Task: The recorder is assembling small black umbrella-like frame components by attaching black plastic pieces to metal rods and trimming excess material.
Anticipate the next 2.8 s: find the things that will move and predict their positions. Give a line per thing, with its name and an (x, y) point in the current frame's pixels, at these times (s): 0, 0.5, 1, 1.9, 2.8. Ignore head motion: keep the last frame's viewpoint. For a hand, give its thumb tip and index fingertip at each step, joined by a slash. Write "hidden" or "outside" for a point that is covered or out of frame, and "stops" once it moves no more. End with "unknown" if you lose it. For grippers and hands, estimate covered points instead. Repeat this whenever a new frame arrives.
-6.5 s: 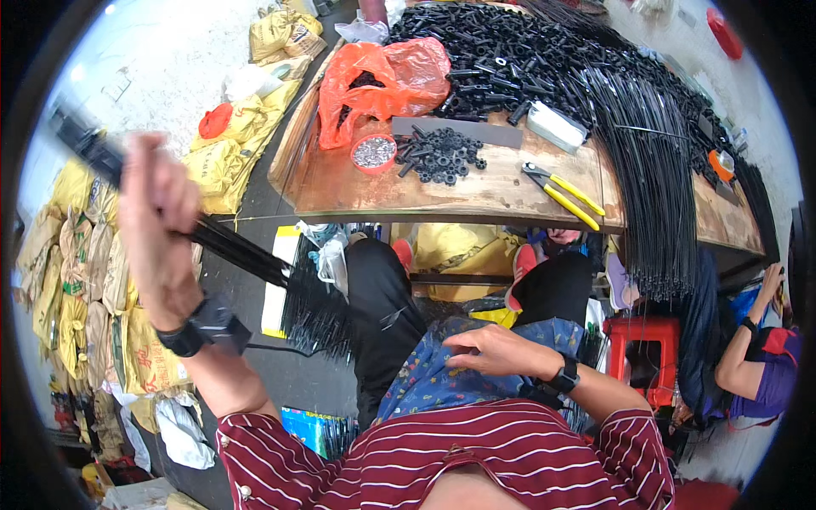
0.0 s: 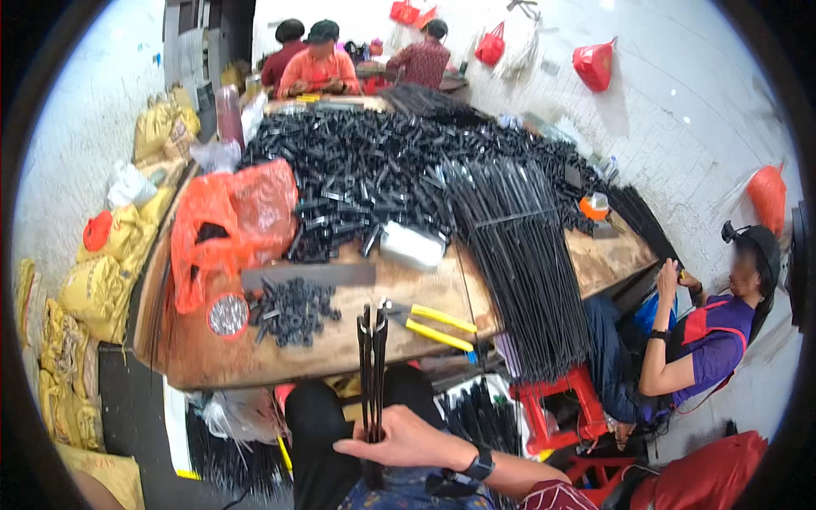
bunch of black umbrella ribs: (372, 393) (379, 385) (363, 377) (353, 386) (359, 398)
right hand: (344, 439)/(371, 438) (349, 440)/(376, 436) (339, 428)/(364, 425) (351, 428)/(361, 404) (373, 289)/(351, 291)

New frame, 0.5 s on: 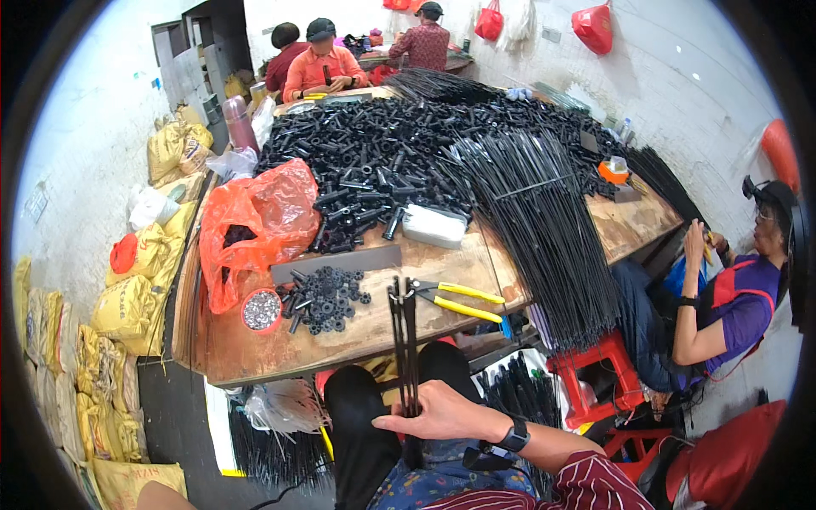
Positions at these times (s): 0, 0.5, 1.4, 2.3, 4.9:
bunch of black umbrella ribs: (407, 370) (392, 363) (380, 370) (385, 379) (367, 375)
thin silver tie wire: hidden hidden hidden (368, 254) (360, 278)
right hand: (381, 424)/(408, 421) (370, 414)/(395, 411) (381, 413)/(391, 390) (390, 273)/(371, 278) (373, 271)/(366, 281)

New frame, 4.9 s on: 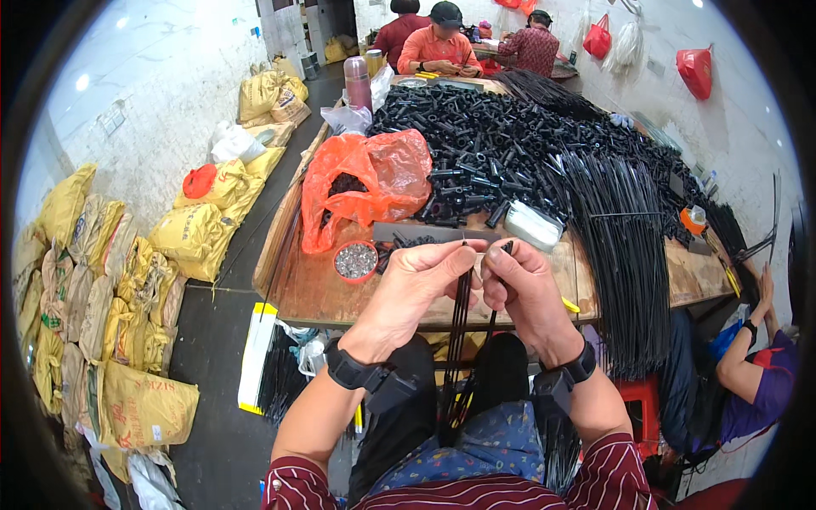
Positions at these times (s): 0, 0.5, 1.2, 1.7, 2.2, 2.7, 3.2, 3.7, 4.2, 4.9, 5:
bunch of black umbrella ribs: (460, 344) (468, 331) (478, 336) (473, 335) (454, 346) (460, 344) stops
small black plastic notched hub: hidden hidden hidden hidden (443, 226) (450, 228) (448, 230) (460, 236) (462, 237) (462, 245) (462, 246)
left hand: (468, 249)/(487, 247) (495, 250)/(506, 241) (404, 293)/(400, 285) (415, 299)/(409, 286) (447, 237)/(445, 216) (451, 238)/(452, 216) (447, 239)/(448, 219) (449, 245)/(460, 224) (451, 245)/(458, 223) (454, 254)/(459, 232) (454, 253)/(459, 232)
right hand: (493, 252)/(483, 260) (514, 242)/(503, 247) (527, 238)/(502, 251) (512, 238)/(502, 254) (473, 256)/(460, 267) (459, 282)/(462, 278) (453, 277)/(458, 278) (456, 275)/(456, 277) (456, 279)/(462, 283) stops

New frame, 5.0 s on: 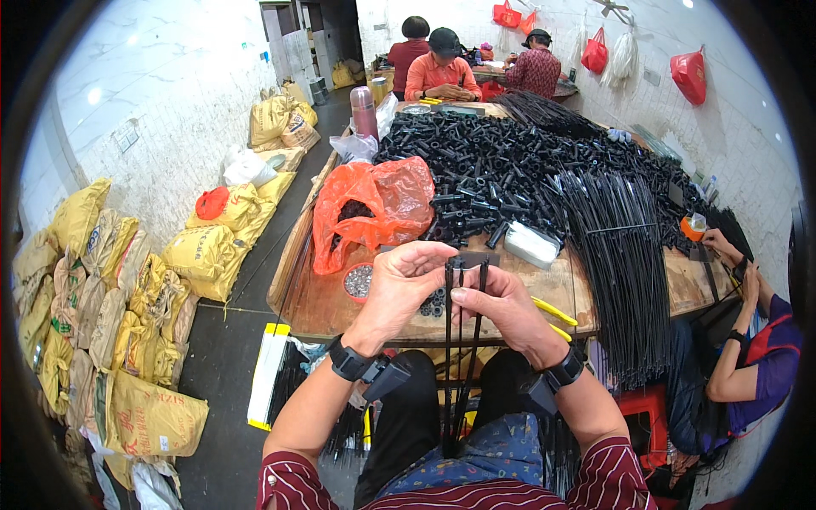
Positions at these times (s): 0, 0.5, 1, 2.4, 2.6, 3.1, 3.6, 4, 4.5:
small black plastic notched hub: (456, 264) (459, 263) (455, 266) (457, 260) (456, 261) (454, 259) (447, 260) (445, 261) (437, 253)

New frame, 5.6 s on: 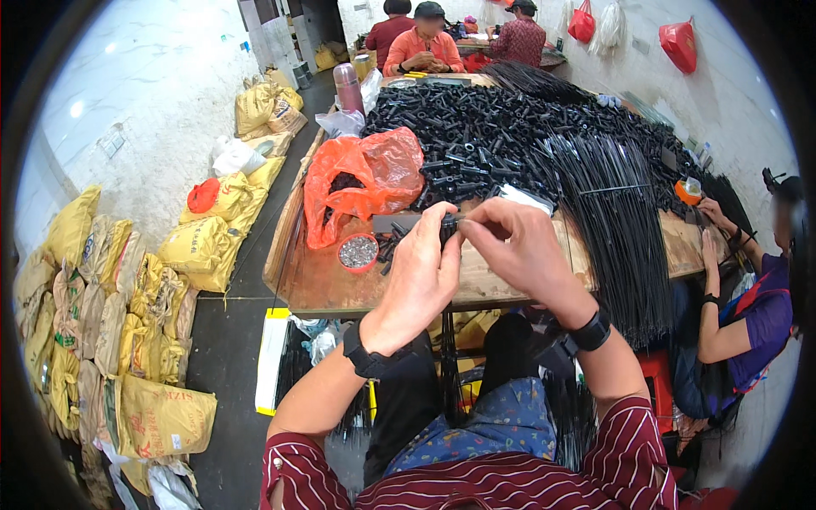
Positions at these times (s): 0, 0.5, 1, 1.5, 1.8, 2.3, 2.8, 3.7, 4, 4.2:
yellow-handled cutting pliers: hidden (522, 271) (514, 264) (500, 246) (505, 244) (504, 239) (504, 234) (507, 267) stops
left hand: (452, 238)/(451, 209) (461, 222)/(470, 214) (445, 210)/(465, 213) (449, 212)/(468, 210) (451, 212)/(469, 210) (445, 215)/(465, 213) (440, 214)/(460, 213) (447, 216)/(474, 225) (452, 216)/(477, 228) (456, 218)/(480, 232)
right hand: (467, 230)/(474, 224) (526, 285)/(526, 261) (506, 254)/(495, 254) (498, 255)/(491, 218) (503, 252)/(495, 215) (517, 254)/(512, 209) (525, 249)/(520, 208) (518, 259)/(500, 274) (526, 250)/(500, 270) (526, 254)/(499, 279)

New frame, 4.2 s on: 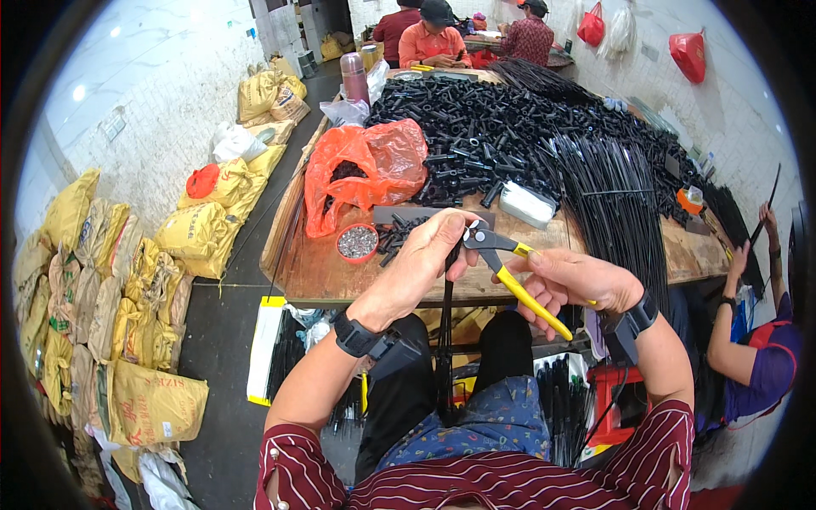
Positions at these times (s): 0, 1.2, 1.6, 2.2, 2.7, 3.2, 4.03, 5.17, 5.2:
bunch of black umbrella ribs: (446, 321) (334, 307) (333, 311) (335, 308) (339, 309) (361, 312) (417, 311) (431, 317) (431, 317)
yellow-handled cutting pliers: (514, 268) (387, 243) (362, 245) (361, 240) (360, 235) (373, 218) (461, 201) (473, 207) (473, 207)
left hand: (461, 212)/(483, 228) (295, 242)/(320, 235) (298, 245)/(322, 239) (301, 244)/(325, 238) (306, 242)/(330, 236) (330, 230)/(351, 224) (402, 211)/(417, 210) (410, 211)/(442, 209) (410, 212)/(443, 209)
right hand: (530, 253)/(500, 276) (389, 256)/(393, 241) (375, 245)/(374, 237) (368, 247)/(369, 236) (365, 243)/(364, 232) (363, 243)/(362, 225) (429, 221)/(440, 206) (441, 219)/(446, 204) (441, 219)/(447, 204)

